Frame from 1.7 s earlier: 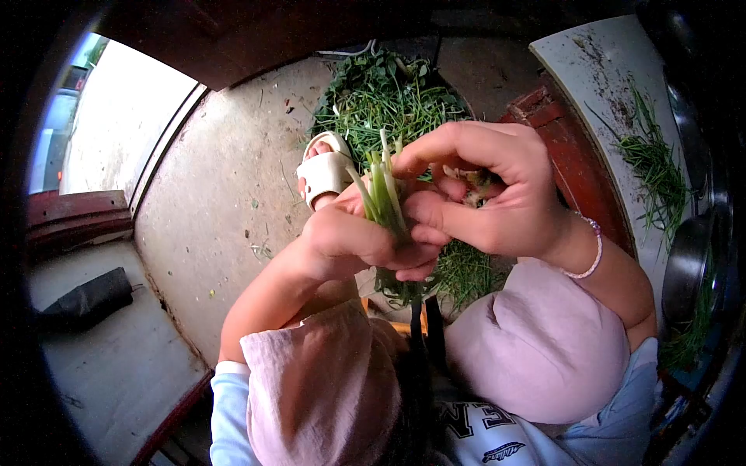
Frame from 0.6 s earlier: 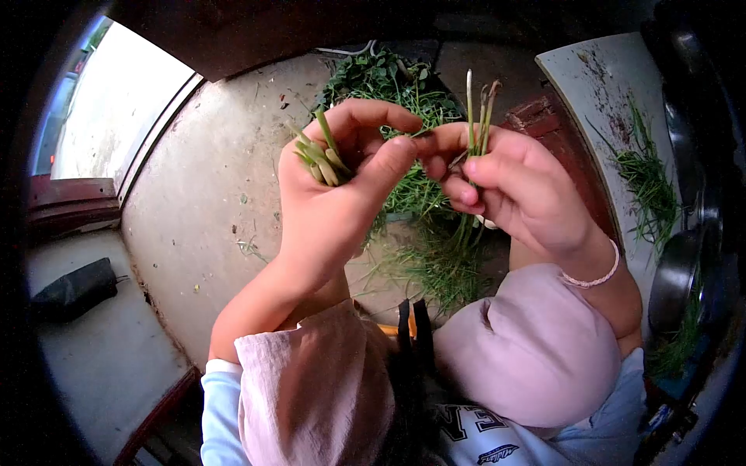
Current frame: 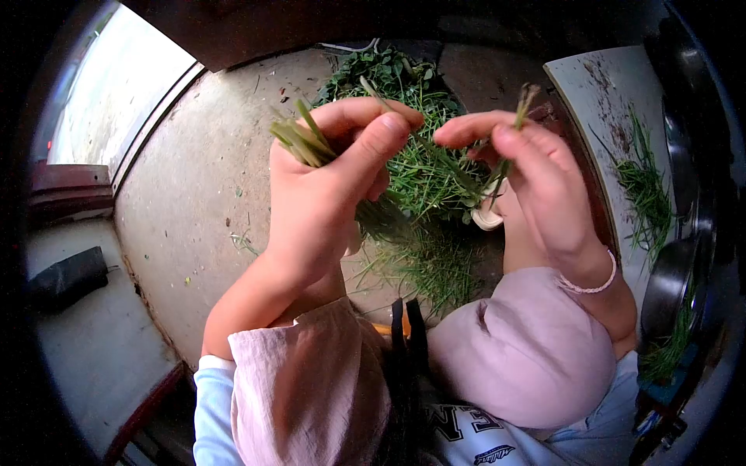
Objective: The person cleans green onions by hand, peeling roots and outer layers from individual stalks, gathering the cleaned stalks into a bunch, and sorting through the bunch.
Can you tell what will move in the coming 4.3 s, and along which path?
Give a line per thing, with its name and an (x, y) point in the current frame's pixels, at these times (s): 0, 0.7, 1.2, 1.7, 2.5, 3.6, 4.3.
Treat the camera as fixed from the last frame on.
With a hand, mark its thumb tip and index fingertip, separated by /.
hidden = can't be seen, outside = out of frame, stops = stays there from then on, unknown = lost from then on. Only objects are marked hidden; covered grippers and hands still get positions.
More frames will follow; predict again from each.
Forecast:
bunch of green onions: (321, 157) (350, 167) (304, 125) (353, 188) (349, 165) (357, 164) (357, 157)
white-tipped green onion stalk: (425, 146) (453, 162) (468, 180) (454, 163) (462, 176) (445, 180) (450, 162)
thin green onion stalk: (505, 147) (527, 148) (540, 164) (533, 167) (521, 171) (497, 181) hidden
green onion stalk with brown root: (508, 151) (533, 157) (545, 168) (535, 180) (535, 174) (513, 188) (531, 181)
left hand: (393, 120)/(407, 123) (448, 171)/(435, 166) (353, 102)/(353, 94) (452, 173)/(433, 174) (404, 133)/(402, 145) (414, 130)/(402, 160) (429, 166)/(427, 107)
right hand: (494, 126)/(453, 142) (467, 181)/(469, 187) (484, 199)/(486, 212) (464, 187)/(472, 201) (476, 178)/(480, 216) (458, 191)/(471, 207) (462, 186)/(482, 200)

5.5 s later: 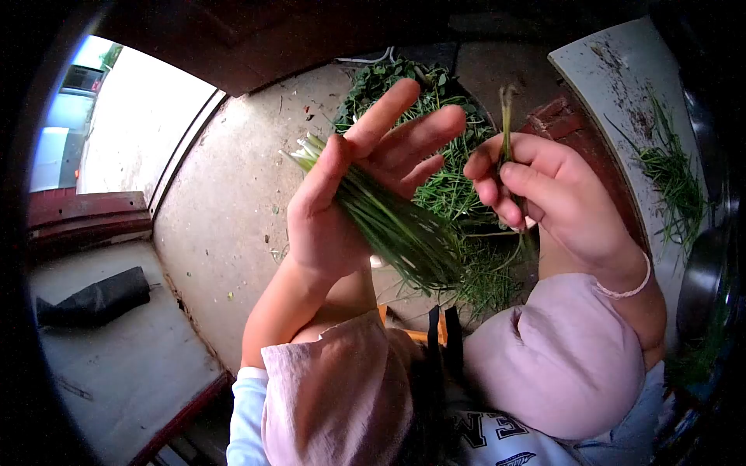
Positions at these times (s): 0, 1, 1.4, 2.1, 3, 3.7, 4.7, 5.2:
bunch of green onions: (379, 216) (383, 221) (384, 224) (366, 231) (370, 192) (316, 164) (340, 184) (348, 188)
thin green onion stalk: hidden hidden (432, 244) (442, 270) (476, 172) (472, 168) (460, 178) (453, 187)
green onion stalk with brown root: (507, 151) (483, 237) (448, 238) (455, 268) (495, 167) (480, 171) (563, 118) (531, 165)
right hand: (504, 175)/(473, 167) (449, 232)/(446, 208) (438, 224)/(438, 214) (424, 244)/(420, 234) (473, 196)/(452, 165) (487, 175)/(461, 165) (548, 107)/(523, 123) (481, 183)/(482, 180)

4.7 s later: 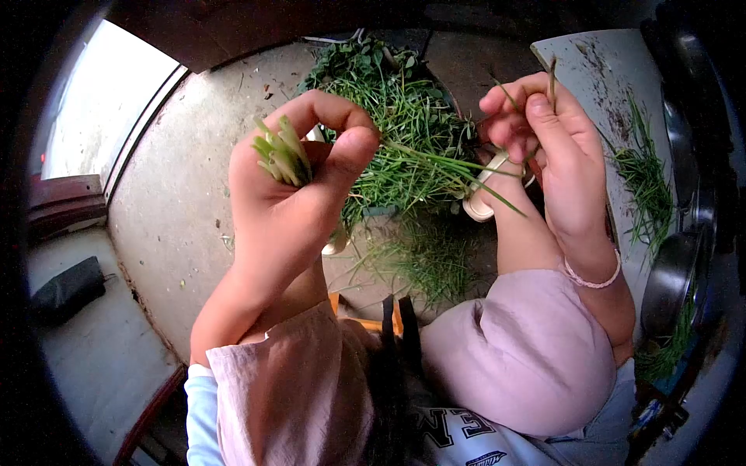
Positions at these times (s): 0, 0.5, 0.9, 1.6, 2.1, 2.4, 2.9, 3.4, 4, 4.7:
bunch of green onions: (288, 160) (297, 165) (313, 173) (244, 136) (300, 187) (321, 186) (325, 192) (261, 143) (301, 170) (320, 192)
thin green onion stalk: (431, 158) (422, 168) (428, 164) (432, 171) (418, 167) (423, 169) (417, 169) (439, 166) (432, 171) (434, 190)
green onion stalk with brown root: (551, 105) (514, 151) (516, 151) (525, 156) (505, 161) (492, 164) (481, 163) (511, 158) (514, 174) (518, 153)
left hand: (365, 133)/(364, 141) (374, 145)/(368, 151) (419, 187)/(404, 169) (291, 98)/(289, 103) (414, 186)/(395, 172) (416, 159)/(407, 158) (392, 145)/(378, 165) (305, 98)/(318, 108) (403, 169)/(396, 153) (434, 204)/(391, 129)
right hand: (536, 91)/(505, 105) (454, 166)/(456, 162) (434, 177)/(443, 169) (460, 184)/(462, 194) (441, 186)/(445, 198) (440, 180)/(438, 191) (430, 179)/(435, 201) (460, 176)/(460, 195) (453, 189)/(465, 192) (470, 170)/(457, 145)

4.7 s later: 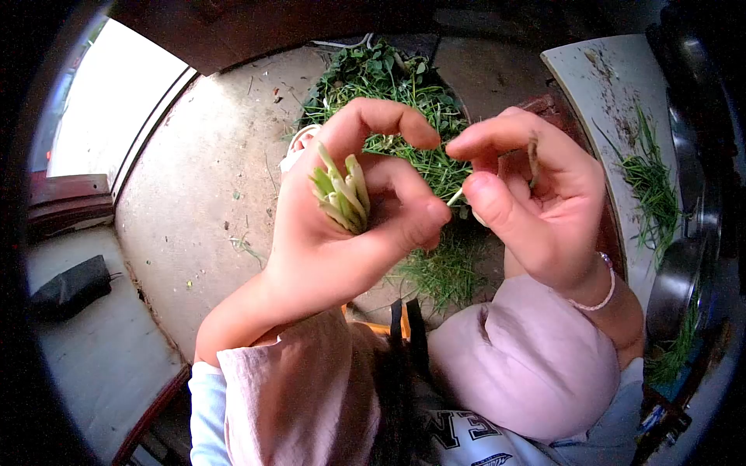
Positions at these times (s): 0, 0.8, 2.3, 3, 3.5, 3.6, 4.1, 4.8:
bunch of green onions: (345, 198) (347, 199) (316, 174) (338, 185) (339, 194) (339, 191) (343, 188) (367, 199)
thin green onion stalk: (455, 198) (440, 193) hidden hidden hidden hidden hidden hidden
green onion stalk with brown root: (533, 163) (550, 114) (426, 179) (445, 170) (448, 169) (447, 168) (447, 162) (447, 174)
left hand: (456, 212)/(413, 139) (422, 198)/(424, 207) (413, 162)/(412, 146) (432, 190)/(426, 193) (430, 191)/(426, 203) (432, 193)/(423, 196) (430, 183)/(431, 192) (417, 197)/(418, 217)
right hand: (487, 179)/(475, 155) (532, 102)/(526, 116) (470, 194)/(454, 192) (483, 173)/(479, 157) (554, 93)/(547, 83) (537, 112)/(523, 96) (473, 168)/(458, 164) (443, 186)/(450, 176)

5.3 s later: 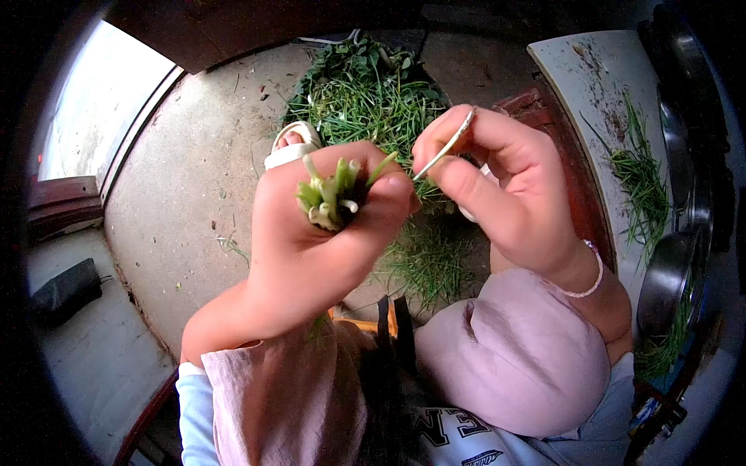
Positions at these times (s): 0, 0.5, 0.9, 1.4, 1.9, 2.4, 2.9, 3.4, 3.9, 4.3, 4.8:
bunch of green onions: (333, 198) (303, 200) (302, 215) (309, 229) (343, 250) (284, 240) (280, 236) (307, 250) (268, 229) (281, 228) (332, 237)
green onion stalk with brown root: (429, 165) (412, 152) (417, 158) (421, 165) (432, 191) (407, 181) (410, 172) (415, 182) (400, 172) (404, 185) (382, 192)
left hand: (397, 187)/(393, 208) (376, 177)/(378, 194) (378, 179)/(371, 196) (383, 191)/(365, 188) (413, 214)/(391, 201) (378, 198)/(351, 208) (387, 197)/(350, 201) (378, 210)/(358, 219) (360, 193)/(340, 213) (381, 202)/(352, 219) (368, 210)/(371, 219)
right hand: (438, 171)/(431, 167) (513, 89)/(506, 110) (439, 158)/(441, 130) (445, 132)/(451, 116) (424, 203)/(430, 181) (431, 181)/(433, 184) (475, 123)/(474, 110) (435, 156)/(440, 156) (492, 90)/(466, 117) (434, 231)/(477, 200) (429, 151)/(458, 167)

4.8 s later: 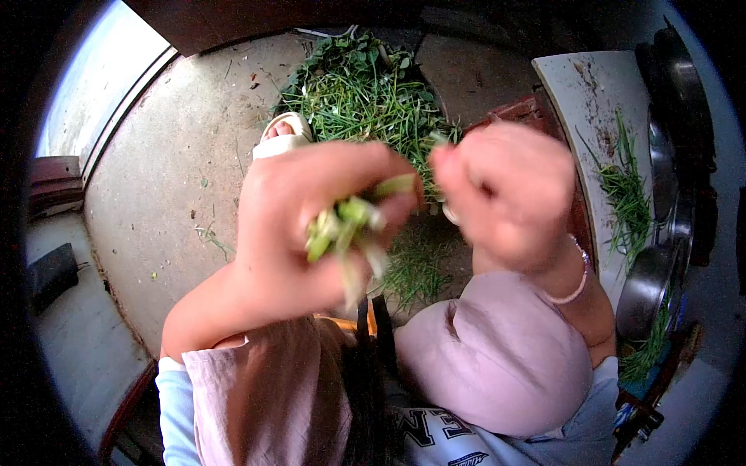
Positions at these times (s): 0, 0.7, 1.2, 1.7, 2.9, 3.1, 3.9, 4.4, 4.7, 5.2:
bunch of green onions: (346, 230) (317, 174) (372, 183) (154, 294) (166, 309) (163, 280) (182, 279) (669, 311) (685, 296) (673, 295)
left hand: (386, 204)/(389, 213) (412, 219)/(390, 90) (410, 201)/(422, 167) (126, 265)/(136, 266) (177, 282)/(194, 292) (300, 204)/(292, 182) (177, 253)/(205, 251) (730, 198)/(704, 235) unknown
right hand: (447, 151)/(472, 168) (434, 160)/(455, 155) (402, 147)/(406, 131) (381, 225)/(371, 230) (481, 200)/(484, 197) (481, 180)/(487, 175) (471, 212)/(474, 203) (655, 399)/(686, 295) (642, 328)/(650, 239) (637, 383)/(609, 350)

